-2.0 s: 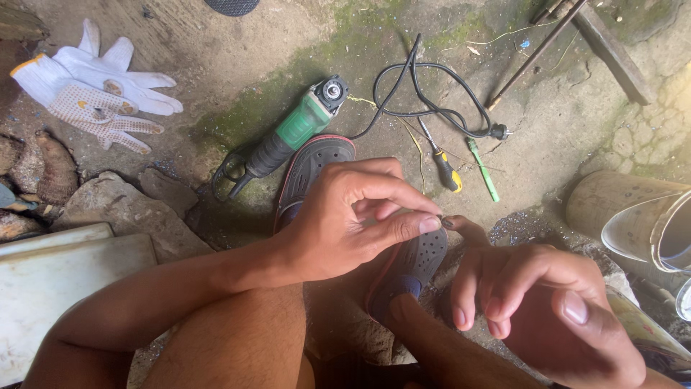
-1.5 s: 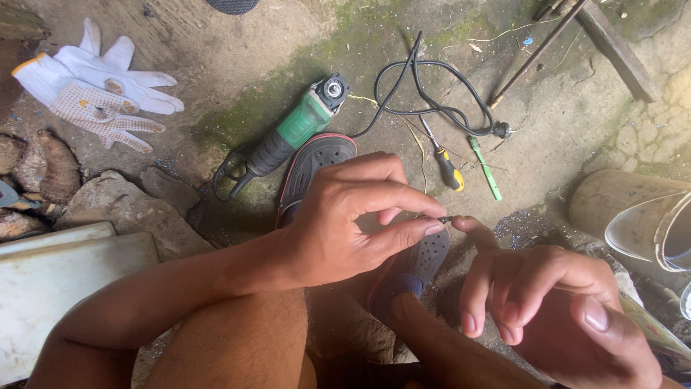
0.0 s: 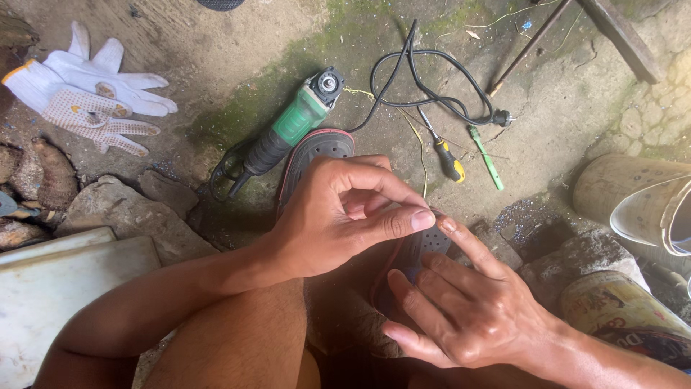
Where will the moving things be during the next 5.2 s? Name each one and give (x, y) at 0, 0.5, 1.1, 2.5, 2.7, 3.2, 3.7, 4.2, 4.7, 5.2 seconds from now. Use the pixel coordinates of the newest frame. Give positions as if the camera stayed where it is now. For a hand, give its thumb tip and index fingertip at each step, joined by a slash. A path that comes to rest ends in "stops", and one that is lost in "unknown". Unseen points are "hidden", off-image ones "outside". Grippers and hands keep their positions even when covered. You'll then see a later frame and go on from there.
small dark screw: (434, 214) (437, 217) (437, 229) hidden hidden (437, 255) (439, 253) (438, 244) stops
left hand: (423, 224)/(424, 211) (423, 225)/(426, 211) (427, 233)/(436, 213) (414, 257)/(440, 267) (420, 263)/(438, 261) (431, 262)/(433, 240) (433, 260)/(437, 239) (429, 250)/(430, 230) stops
right hand: (390, 320)/(405, 277) (388, 315)/(402, 273) (390, 323)/(403, 280) outside outside/(448, 383) (416, 368)/(424, 329) (410, 362)/(425, 316) (408, 343)/(422, 302) (403, 329)/(421, 291) (404, 330)/(417, 294)

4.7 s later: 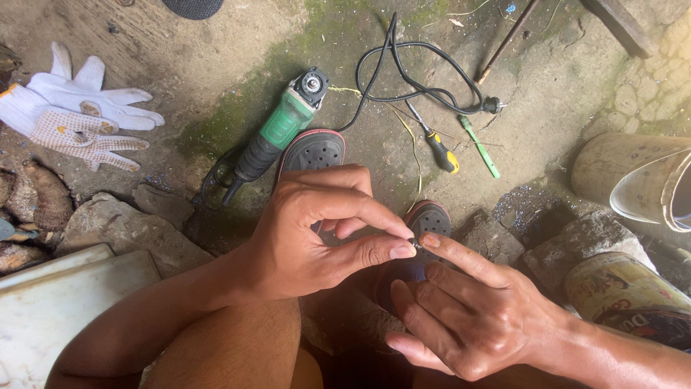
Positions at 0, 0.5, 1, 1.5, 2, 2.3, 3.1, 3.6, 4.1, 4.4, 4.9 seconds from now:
green angle grinder: (279, 130) (279, 130) (279, 130) (279, 130) (279, 130) (279, 130) (279, 130) (279, 130) (289, 107) (293, 98) (294, 169)
left hand: (408, 252)/(405, 231) (404, 250)/(403, 229) (345, 168)/(344, 158) (289, 86)/(288, 78) (292, 82)/(291, 77) (293, 83)/(291, 78) (292, 84)/(290, 78) (294, 87)/(290, 78) (306, 118)/(274, 82) (308, 126)/(285, 91) (331, 192)/(340, 146)
right hand: (392, 329)/(408, 291) (392, 331)/(403, 293) (401, 287)/(411, 263) (394, 255)/(398, 236) (393, 255)/(394, 234) (393, 252)/(395, 233) (392, 248)/(394, 228) (416, 198)/(417, 190) (432, 159)/(445, 142) (432, 158)/(446, 140) (476, 169)/(479, 153)

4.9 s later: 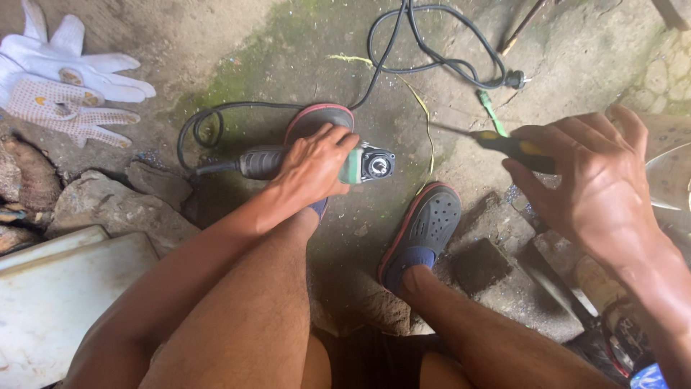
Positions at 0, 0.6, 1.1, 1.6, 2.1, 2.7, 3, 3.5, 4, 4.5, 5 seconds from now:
green angle grinder: (308, 164) (314, 156) (312, 160) (318, 160) (313, 162) (310, 157) (320, 160) stops
yellow and black screwdriver: (494, 142) (427, 150) (424, 155) (416, 151) (415, 153) (408, 142) (418, 147) (433, 154) (435, 152) (421, 151) (420, 155)
left hand: (343, 178)/(354, 128) (351, 187)/(352, 142) stops
right hand: (510, 160)/(514, 142) (448, 169)/(438, 142) (447, 176)/(435, 150) (444, 156)/(438, 143) (425, 180)/(440, 147) (416, 175)/(425, 139) (441, 173)/(425, 131) (428, 181)/(428, 141) (429, 171)/(433, 144) (430, 169)/(425, 140) (429, 170)/(438, 153)

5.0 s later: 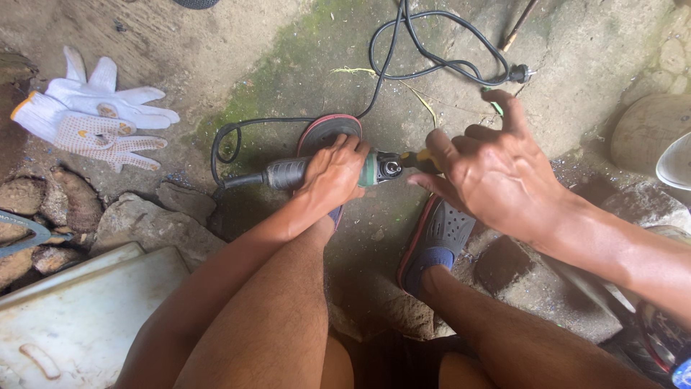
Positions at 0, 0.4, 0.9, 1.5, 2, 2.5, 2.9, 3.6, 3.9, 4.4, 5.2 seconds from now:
right hand: (426, 174)/(436, 157) (423, 178)/(443, 154) (425, 169)/(420, 140) (418, 178)/(427, 148) (457, 157)/(408, 149) (453, 154)/(400, 143) (433, 159)/(440, 140) (439, 168)/(422, 127) (420, 168)/(411, 142) (407, 176)/(437, 164) (415, 173)/(432, 155)

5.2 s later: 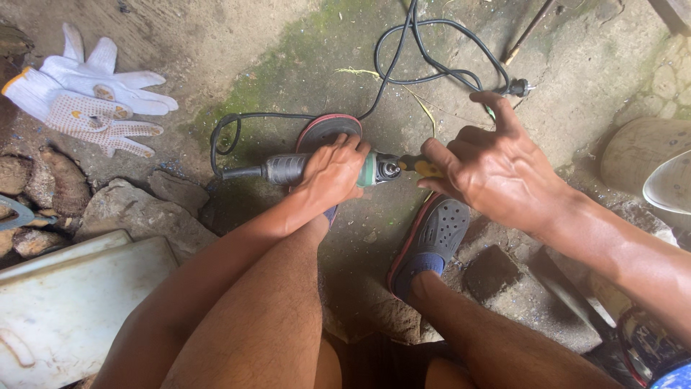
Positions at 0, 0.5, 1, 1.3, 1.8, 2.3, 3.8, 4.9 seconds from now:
green angle grinder: (326, 170) (328, 169) (326, 168) (326, 168) (328, 168) (325, 167) (293, 98) (286, 106)
yellow and black screwdriver: (411, 163) (420, 159) (408, 160) (412, 159) (417, 157) (408, 161) (486, 147) (491, 149)
left hand: (358, 192)/(361, 152) (358, 192)/(360, 151) (359, 193)/(361, 151) (358, 194)/(360, 150) (358, 191)/(360, 150) (359, 192)/(361, 149) (315, 99)/(273, 64) unknown
right hand: (424, 175)/(442, 158) (418, 173)/(456, 158) (453, 160)/(417, 149) (426, 179)/(453, 146) (424, 171)/(431, 133) (453, 166)/(413, 155) (518, 163)/(548, 134) (526, 160)/(552, 134)

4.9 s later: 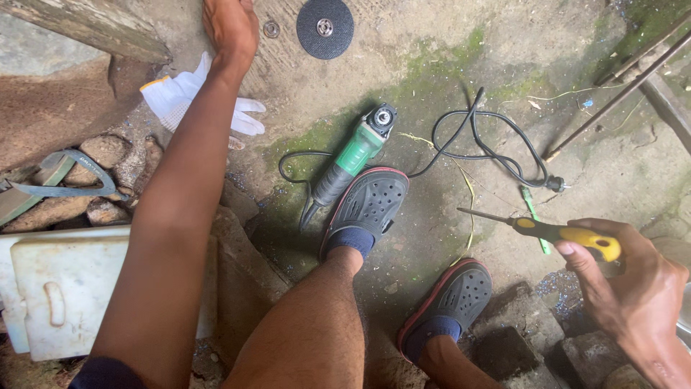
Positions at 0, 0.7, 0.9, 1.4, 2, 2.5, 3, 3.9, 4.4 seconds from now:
yellow and black screwdriver: (531, 228) (529, 216) (527, 218) (527, 219) (534, 222) (528, 225) (528, 221) (531, 234) (513, 248)
small dark screw: hidden (418, 182) (425, 187) (427, 189) (424, 186) (434, 197) (433, 191) (433, 202) (437, 213)
right hand: (563, 243)/(587, 227) (583, 243)/(572, 213) (580, 244)/(571, 215) (582, 246)/(574, 216) (590, 246)/(580, 217) (583, 248)/(572, 217) (576, 247)/(576, 217) (584, 266)/(593, 227) (547, 281)/(544, 248)

